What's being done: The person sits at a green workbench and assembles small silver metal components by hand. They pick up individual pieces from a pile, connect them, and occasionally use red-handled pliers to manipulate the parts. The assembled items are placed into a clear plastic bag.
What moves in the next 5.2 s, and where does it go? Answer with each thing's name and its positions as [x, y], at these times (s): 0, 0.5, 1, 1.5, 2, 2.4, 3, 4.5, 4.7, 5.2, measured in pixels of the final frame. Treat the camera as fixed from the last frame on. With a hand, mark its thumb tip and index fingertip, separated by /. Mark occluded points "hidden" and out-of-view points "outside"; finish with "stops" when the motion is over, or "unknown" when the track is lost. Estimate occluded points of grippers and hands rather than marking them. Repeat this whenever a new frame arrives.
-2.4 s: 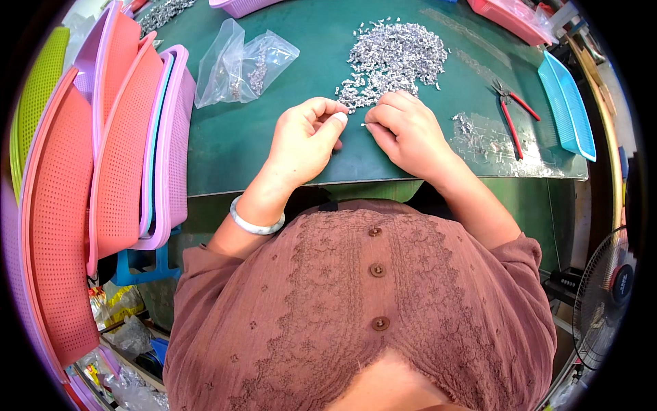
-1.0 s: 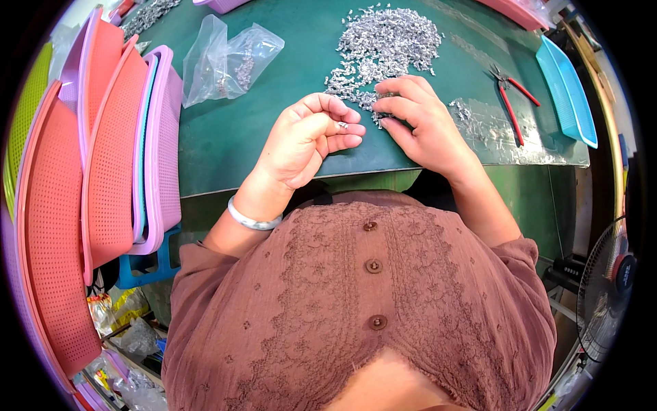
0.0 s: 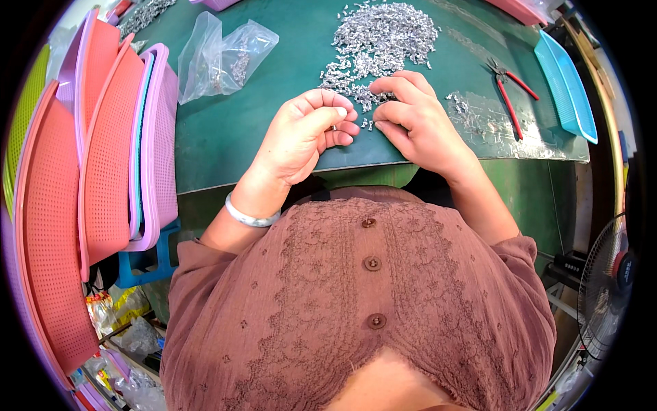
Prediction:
handful of small silver metal parts: hidden hidden hidden hidden hidden hidden [335, 146] [338, 132] [338, 132] hidden
small silver metal piece: [370, 125] [369, 125] [364, 118] [357, 117] [330, 125] hidden hidden hidden hidden hidden
small silver metal piece: hidden hidden hidden [364, 128] [368, 119] [363, 114] [363, 117] hidden hidden hidden
left hand: [341, 107]/[347, 105] [342, 107]/[347, 105] [360, 114]/[363, 121] [348, 116]/[351, 116] [329, 110]/[336, 105] [351, 106]/[357, 118] [356, 119]/[357, 119] [348, 112]/[356, 111] [351, 111]/[357, 112] [367, 111]/[369, 116]
right hand: [383, 123]/[381, 115] [380, 127]/[379, 118] [375, 119]/[378, 112] [377, 124]/[375, 119] [378, 120]/[378, 114] [375, 116]/[378, 111] [389, 116]/[388, 106] [393, 117]/[395, 111] [391, 117]/[392, 111] [382, 117]/[385, 109]

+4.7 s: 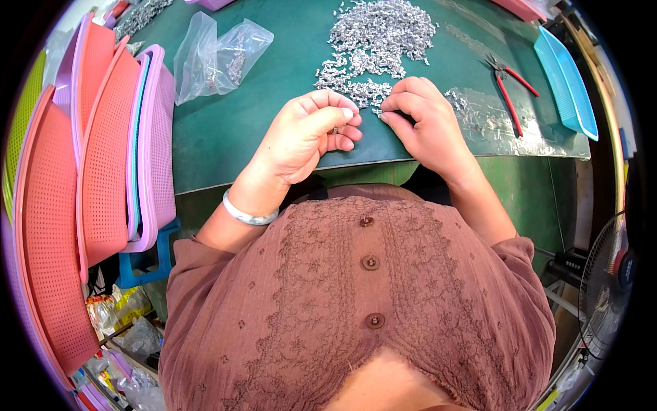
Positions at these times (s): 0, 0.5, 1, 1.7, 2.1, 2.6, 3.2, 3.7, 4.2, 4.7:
handful of small silver metal parts: [335, 130] hidden hidden [316, 122] [312, 126] [327, 141] [328, 138] [326, 134] [331, 129] [340, 133]
small silver metal piece: [378, 112] [370, 109] [372, 111] [319, 105] hidden hidden hidden hidden hidden hidden
small silver metal piece: hidden hidden hidden hidden hidden hidden hidden [382, 94] [379, 92] [369, 100]
left hand: [347, 109]/[353, 110] [363, 108]/[366, 114] [370, 114]/[368, 115] [311, 104]/[315, 102] [315, 98]/[327, 100] [348, 110]/[354, 114] [347, 110]/[352, 112] [340, 109]/[346, 108] [343, 107]/[353, 103] [359, 98]/[361, 106]
right hand: [388, 115]/[389, 108] [379, 114]/[382, 106] [383, 102]/[381, 100] [369, 122]/[370, 114] [364, 117]/[367, 113] [377, 109]/[377, 98] [384, 107]/[385, 104] [389, 96]/[390, 89] [387, 92]/[377, 72] [378, 107]/[369, 69]

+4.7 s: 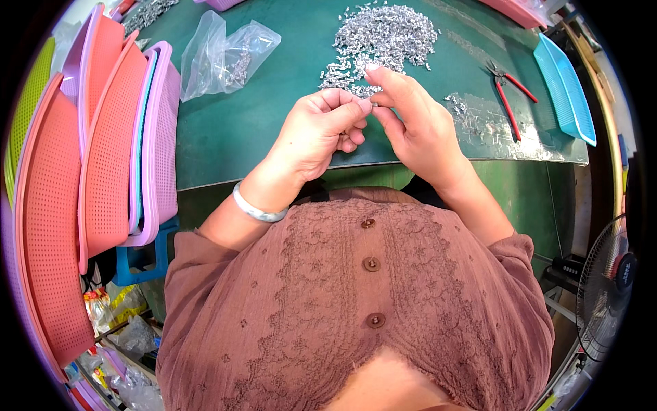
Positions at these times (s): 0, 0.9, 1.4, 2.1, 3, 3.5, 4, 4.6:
handful of small silver metal parts: [343, 134] [344, 134] [342, 134] hidden hidden hidden [328, 126] [334, 129]
small silver metal piece: [372, 103] [370, 107] [371, 107] [372, 110] [372, 109] [372, 109] [434, 99] hidden
left hand: [363, 100]/[364, 108] [364, 105]/[363, 115] [360, 104]/[363, 115] [366, 107]/[365, 116] [364, 107]/[364, 117] [365, 106]/[365, 117] [340, 95]/[351, 107] [349, 100]/[357, 110]
right hand: [380, 110]/[373, 72] [381, 110]/[378, 105] [382, 107]/[376, 105] [381, 110]/[377, 110] [381, 113]/[377, 109] [382, 113]/[378, 109] [440, 98]/[441, 93] [403, 98]/[404, 96]

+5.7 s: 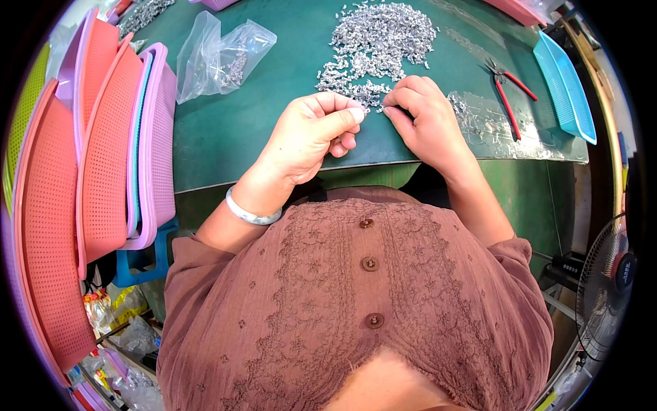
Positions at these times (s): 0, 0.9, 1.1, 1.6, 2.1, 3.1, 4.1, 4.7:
small silver metal piece: [381, 108] [426, 99] hidden hidden hidden hidden hidden hidden
small silver metal piece: hidden hidden hidden [384, 101] [376, 106] [370, 112] [368, 109] [368, 105]
right hand: [391, 109]/[392, 105] [435, 99]/[435, 94] [416, 101]/[416, 95] [393, 103]/[395, 100] [386, 108]/[389, 101] [381, 117]/[383, 111] [378, 115]/[378, 112] [375, 108]/[371, 112]

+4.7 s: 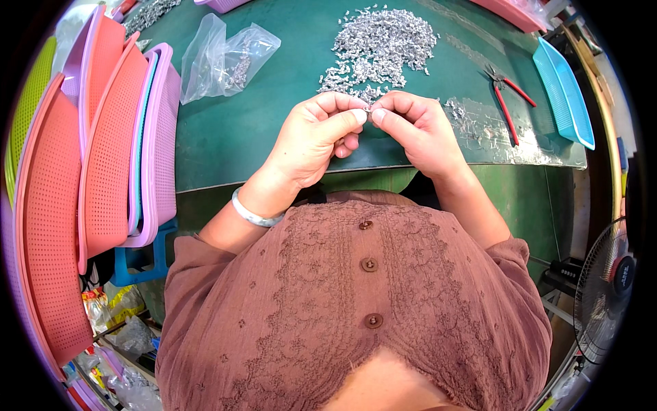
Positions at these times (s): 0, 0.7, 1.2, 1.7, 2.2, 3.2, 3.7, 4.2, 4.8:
handful of small silver metal parts: hidden [333, 125] [334, 130] [341, 137] [343, 139] stops
small silver metal piece: [369, 110] [345, 113] hidden hidden hidden hidden hidden hidden hidden
small silver metal piece: hidden [376, 116] [374, 115] [370, 118] [369, 119] [367, 117] stops
left hand: [362, 112]/[363, 110] [338, 103]/[347, 102] [343, 105]/[354, 108] [357, 110]/[365, 121] [359, 112]/[365, 121] [363, 113]/[367, 121] [359, 111]/[364, 122] stops
right hand: [375, 112]/[372, 117] [393, 112]/[394, 106] [382, 118]/[383, 113] [381, 119]/[381, 113] [381, 120]/[385, 115] [376, 121]/[379, 116] [375, 123]/[373, 114] [370, 125]/[370, 113] [367, 124]/[370, 114]

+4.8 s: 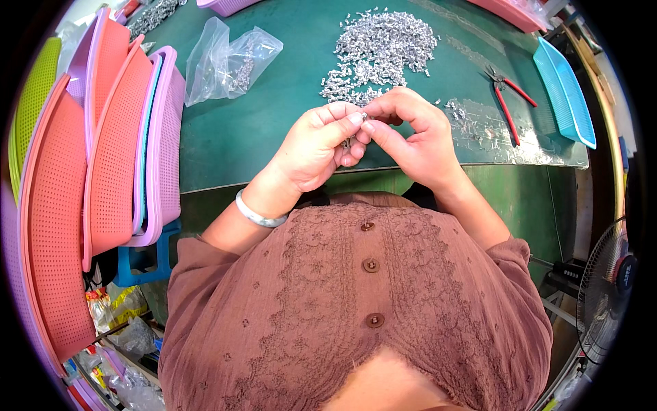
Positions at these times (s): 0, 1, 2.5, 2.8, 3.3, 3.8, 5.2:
handful of small silver metal parts: [346, 144] hidden [334, 131] [342, 135] [342, 140] [329, 132] [335, 136]
left hand: [357, 114]/[366, 122] [365, 121]/[367, 116] [344, 108]/[353, 107] [356, 110]/[364, 116] [360, 112]/[366, 118] [339, 106]/[349, 112] [350, 106]/[356, 117]
right hand: [369, 126]/[372, 115] [381, 126]/[383, 120] [382, 116]/[382, 111] [381, 112]/[381, 108] [385, 118]/[386, 113] [419, 112]/[420, 106] [373, 113]/[373, 106]

